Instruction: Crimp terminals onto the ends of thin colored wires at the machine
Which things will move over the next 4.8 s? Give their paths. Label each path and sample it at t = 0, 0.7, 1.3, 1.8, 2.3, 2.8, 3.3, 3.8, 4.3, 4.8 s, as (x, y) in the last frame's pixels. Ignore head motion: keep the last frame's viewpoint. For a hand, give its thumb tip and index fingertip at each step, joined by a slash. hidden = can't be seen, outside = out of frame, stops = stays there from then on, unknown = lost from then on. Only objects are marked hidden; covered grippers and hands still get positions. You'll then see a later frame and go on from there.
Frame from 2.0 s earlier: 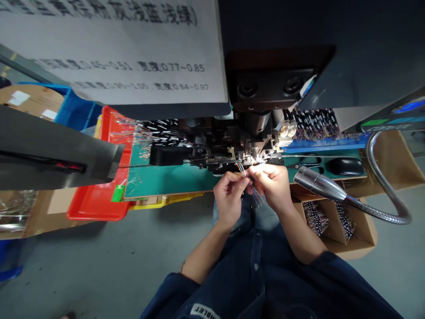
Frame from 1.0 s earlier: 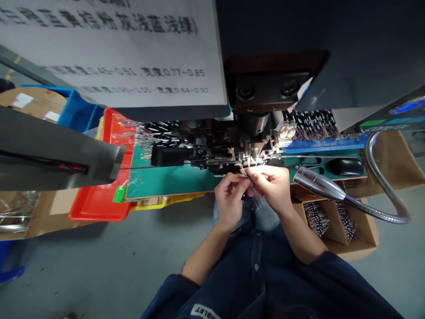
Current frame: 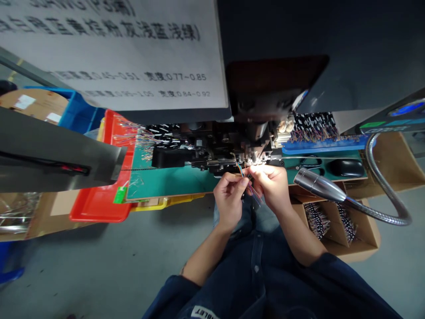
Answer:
black-sleeved bundle of thin colored wires: (250, 182) (251, 182) (252, 183) (251, 183) (252, 184) (250, 183) (252, 184) (251, 184) (253, 187) (254, 207)
left hand: (246, 178)/(242, 184) (247, 178)/(242, 185) (249, 180)/(244, 186) (249, 178)/(242, 186) (249, 180)/(245, 186) (247, 178)/(242, 185) (251, 180)/(247, 185) (248, 178)/(244, 184) (249, 180)/(245, 185) (255, 199)/(251, 202)
right hand: (248, 167)/(242, 176) (247, 165)/(241, 175) (245, 170)/(243, 180) (248, 165)/(243, 176) (245, 170)/(241, 177) (248, 165)/(242, 176) (245, 170)/(241, 177) (247, 165)/(241, 174) (247, 173)/(241, 176) (253, 190)/(242, 194)

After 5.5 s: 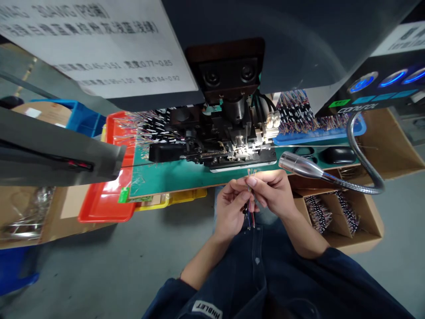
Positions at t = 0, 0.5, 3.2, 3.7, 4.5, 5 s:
small bunch of black-sleeved wire harnesses: hidden hidden hidden hidden (165, 158) (189, 163)
left hand: (249, 191)/(245, 196) (258, 189)/(254, 188) (247, 196)/(249, 195) (191, 175)/(184, 165) (175, 164)/(180, 158) (183, 169)/(187, 160)
right hand: (245, 177)/(239, 192) (248, 215)/(251, 211) (330, 94)/(322, 95) (396, 91)/(376, 93) (251, 211)/(244, 213) (252, 208)/(245, 210)

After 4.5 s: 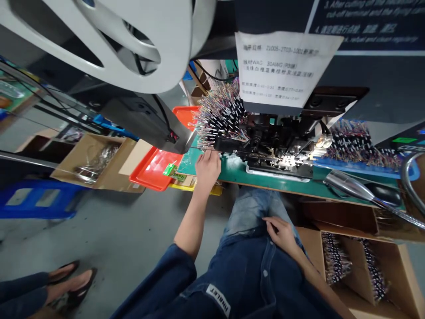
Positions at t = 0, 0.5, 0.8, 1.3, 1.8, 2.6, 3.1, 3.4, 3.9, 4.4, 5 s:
black-sleeved bundle of thin colored wires: hidden (227, 158) (224, 163) (257, 202) (270, 208) (283, 206) (285, 206) (283, 206) (283, 206) (283, 208) (284, 209)
small bunch of black-sleeved wire harnesses: (212, 151) (229, 159) (228, 162) (222, 165) stops
left hand: (217, 157)/(221, 154) (223, 163)/(227, 157) (219, 168)/(223, 163) (259, 205)/(258, 198) (265, 195)/(271, 193) (286, 199)/(279, 203) (291, 205)/(280, 205) (291, 207)/(278, 204) (288, 203)/(280, 203) (289, 205)/(278, 206) (289, 213)/(280, 212)
right hand: (268, 222)/(260, 221) (269, 219)/(261, 219) (269, 219)/(262, 219) (264, 220)/(258, 214) (271, 222)/(266, 232) (291, 207)/(287, 196) (287, 197)/(286, 193) (286, 200)/(285, 199) (291, 194)/(287, 188) (284, 199)/(281, 206) (289, 190)/(285, 194)

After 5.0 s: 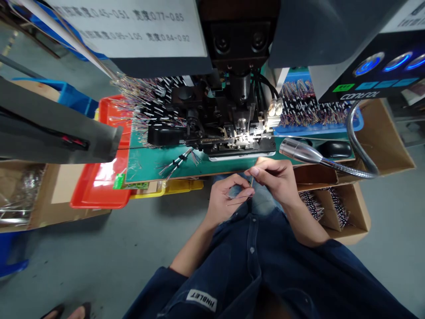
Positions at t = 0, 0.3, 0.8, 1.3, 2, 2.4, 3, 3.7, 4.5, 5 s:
black-sleeved bundle of thin colored wires: (250, 190) (246, 189) (246, 187) (240, 176) (238, 164) stops
left hand: (257, 192)/(249, 192) (252, 183)/(244, 187) (251, 186)/(245, 186) (244, 171)/(239, 175) (238, 157)/(234, 162) (236, 154)/(233, 160) (239, 157)/(237, 163) stops
right hand: (249, 169)/(246, 175) (246, 176)/(240, 169) (243, 168)/(243, 178) (240, 166)/(235, 160) (241, 144)/(236, 156) (240, 141)/(237, 153) (235, 149)/(234, 154) (242, 142)/(241, 156) (240, 143)/(238, 157) (240, 145)/(238, 157)

